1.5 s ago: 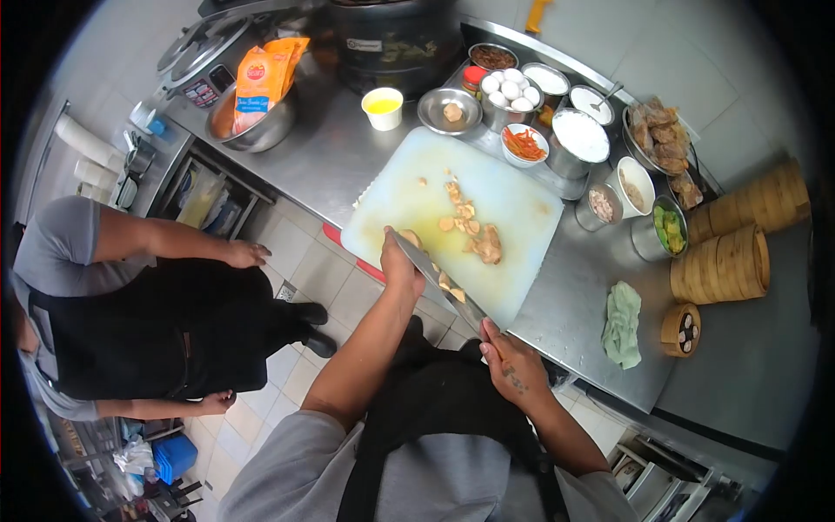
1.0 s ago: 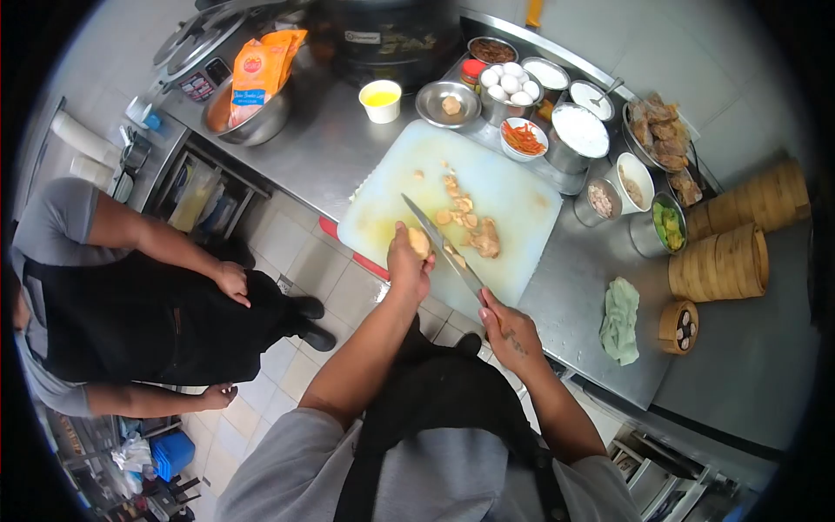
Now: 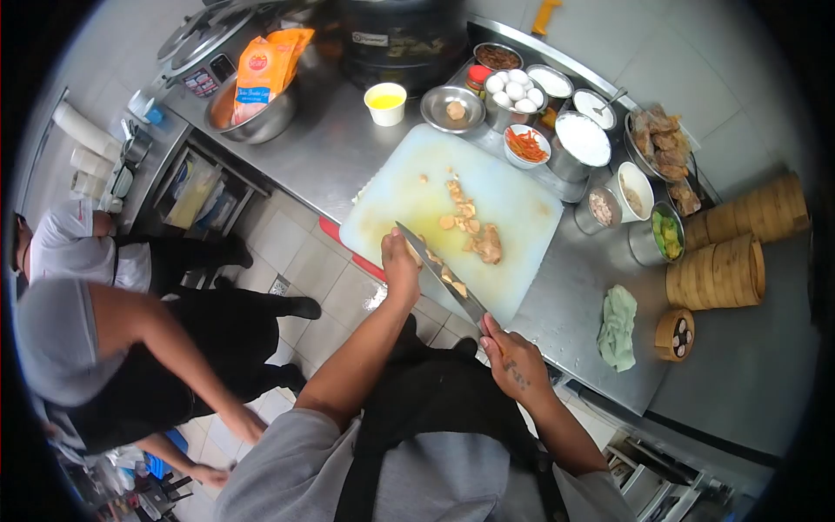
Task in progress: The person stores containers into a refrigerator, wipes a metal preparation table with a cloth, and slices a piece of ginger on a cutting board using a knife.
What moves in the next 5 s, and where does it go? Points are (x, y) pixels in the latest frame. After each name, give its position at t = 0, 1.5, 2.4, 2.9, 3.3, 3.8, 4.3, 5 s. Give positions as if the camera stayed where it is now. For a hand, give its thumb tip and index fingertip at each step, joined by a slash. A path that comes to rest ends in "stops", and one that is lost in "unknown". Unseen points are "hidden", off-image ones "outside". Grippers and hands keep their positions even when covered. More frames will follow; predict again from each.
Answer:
large knife with yellow handle: (453, 286) (453, 288) (450, 286) (456, 262) (444, 293) (457, 262) (451, 268) (442, 287)
small peeled ginger piece: (411, 251) (409, 248) (403, 247) (413, 250) (402, 239) (418, 250) (419, 250) (397, 232)
left hand: (392, 226)/(407, 231) (388, 225)/(406, 229) (384, 221)/(402, 224) (397, 224)/(417, 234) (378, 222)/(403, 219) (394, 225)/(416, 232) (394, 227)/(412, 230) (377, 214)/(398, 217)
right hand: (486, 336)/(488, 314) (488, 342)/(490, 322) (484, 340)/(486, 317) (483, 309)/(485, 290) (480, 348)/(485, 319) (483, 314)/(485, 292) (483, 319)/(484, 299) (480, 340)/(481, 317)

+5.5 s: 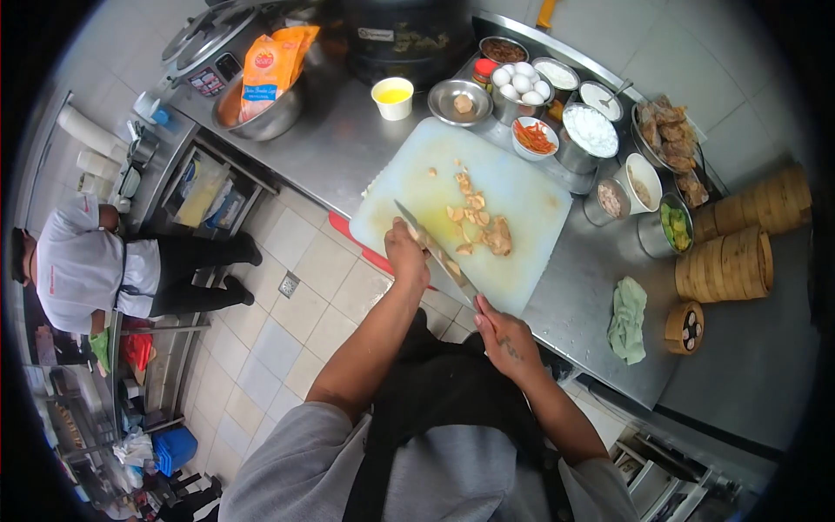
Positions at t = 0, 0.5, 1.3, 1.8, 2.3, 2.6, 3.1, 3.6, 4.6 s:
large knife with yellow handle: (449, 265) (448, 275) (459, 279) (473, 246) (465, 281) (470, 250) (468, 281) (463, 251) (459, 251)
small peeled ginger piece: (416, 235) (406, 230) (418, 233) (427, 232) (421, 232) (438, 245) (421, 239) stops
left hand: (393, 214)/(413, 217) (380, 214)/(397, 216) (400, 213)/(418, 206) (412, 213)/(428, 217) (404, 217)/(422, 212) (421, 226)/(436, 230) (406, 218)/(420, 220) (413, 222)/(428, 229) (411, 223)/(426, 226)
right hand: (480, 317)/(481, 293) (485, 325)/(486, 304) (493, 337)/(497, 310) (499, 301)/(503, 277) (499, 337)/(504, 310) (494, 299)/(498, 279) (503, 336)/(506, 312) (490, 299)/(492, 284) (487, 299)/(490, 280)

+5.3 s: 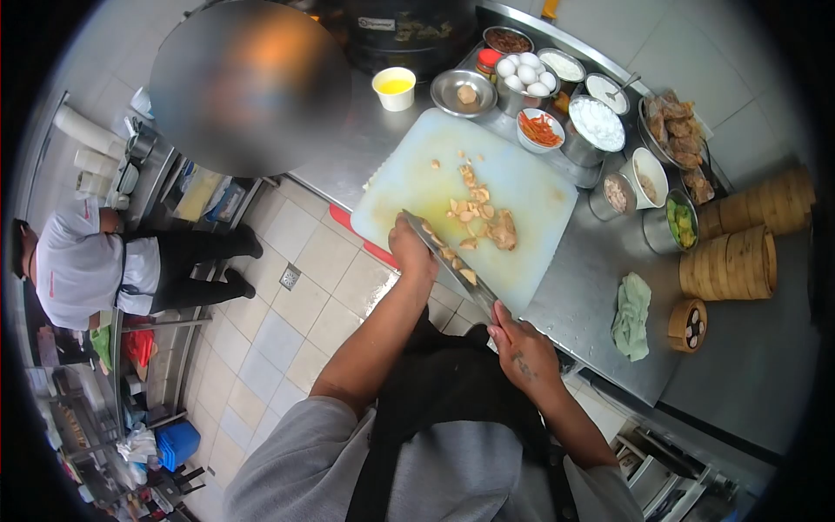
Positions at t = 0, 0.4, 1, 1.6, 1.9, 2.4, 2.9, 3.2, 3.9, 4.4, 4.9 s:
large knife with yellow handle: (462, 273) (467, 268) (458, 254) (470, 270) (469, 244) (462, 277) (469, 257) (466, 274) (475, 249) (477, 273) (459, 233)
small peeled ginger piece: (419, 227) (418, 224) (432, 235) (424, 233) (421, 229) (415, 222) (417, 223) (420, 223) (435, 234) (432, 235) (442, 240)
left hand: (399, 210)/(417, 211) (398, 207)/(420, 203) (416, 215)/(432, 216) (405, 209)/(422, 212) (402, 206)/(423, 214) (393, 210)/(414, 205) (399, 208)/(419, 207) (398, 214)/(419, 209) (420, 217)/(436, 217) (416, 213)/(434, 213) (424, 215)/(439, 219)
right hand: (495, 326)/(498, 303) (502, 320)/(505, 298) (489, 302)/(492, 282) (501, 323)/(505, 302) (498, 296)/(499, 279) (496, 333)/(502, 306) (505, 309)/(507, 288) (502, 329)/(506, 305) (503, 304)/(509, 278) (512, 331)/(517, 303) (488, 287)/(493, 265)

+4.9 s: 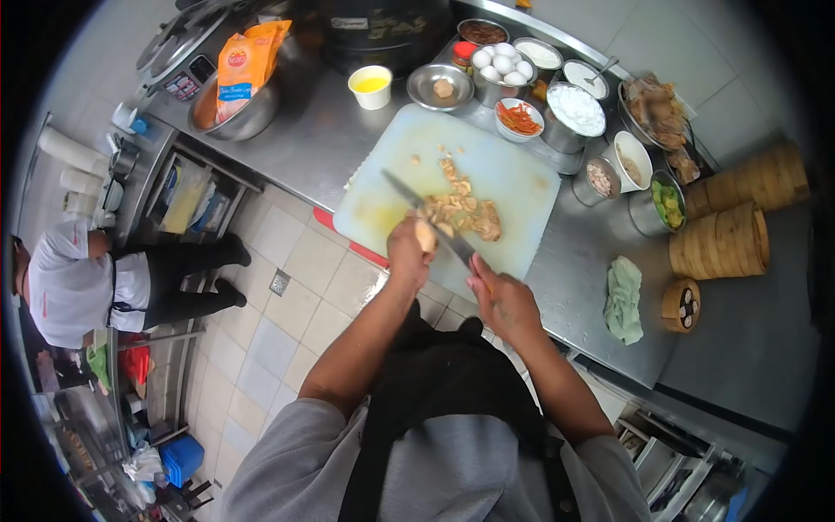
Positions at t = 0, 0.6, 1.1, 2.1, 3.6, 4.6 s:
large knife with yellow handle: (441, 227) (497, 247) (521, 263) (583, 255) (462, 265) (474, 253)
small peeled ginger piece: (424, 235) (405, 202) (436, 88) (446, 87) (407, 199) (393, 225)
left hand: (405, 211)/(421, 214) (394, 182)/(410, 185) (443, 107)/(439, 105) (458, 193)/(453, 171) (383, 178)/(408, 184) (377, 206)/(397, 205)
right hand: (474, 280)/(478, 257) (521, 306)/(528, 287) (532, 326)/(545, 309) (591, 318)/(603, 298) (495, 327)/(503, 301) (498, 310)/(502, 294)

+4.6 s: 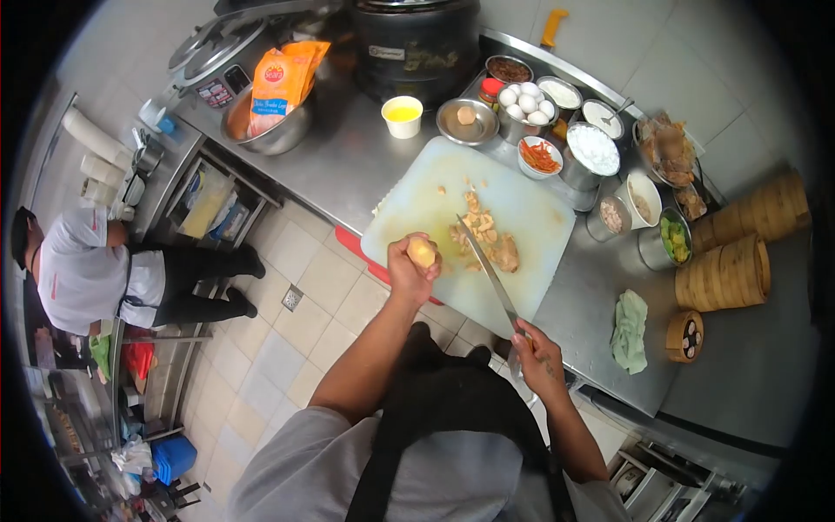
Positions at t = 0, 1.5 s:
large knife with yellow handle: (494, 282) (595, 307)
small peeled ginger piece: (421, 252) (472, 129)
left hand: (408, 232)/(426, 233) (527, 266)/(507, 240)
right hand: (514, 335)/(518, 321) (591, 365)/(606, 346)

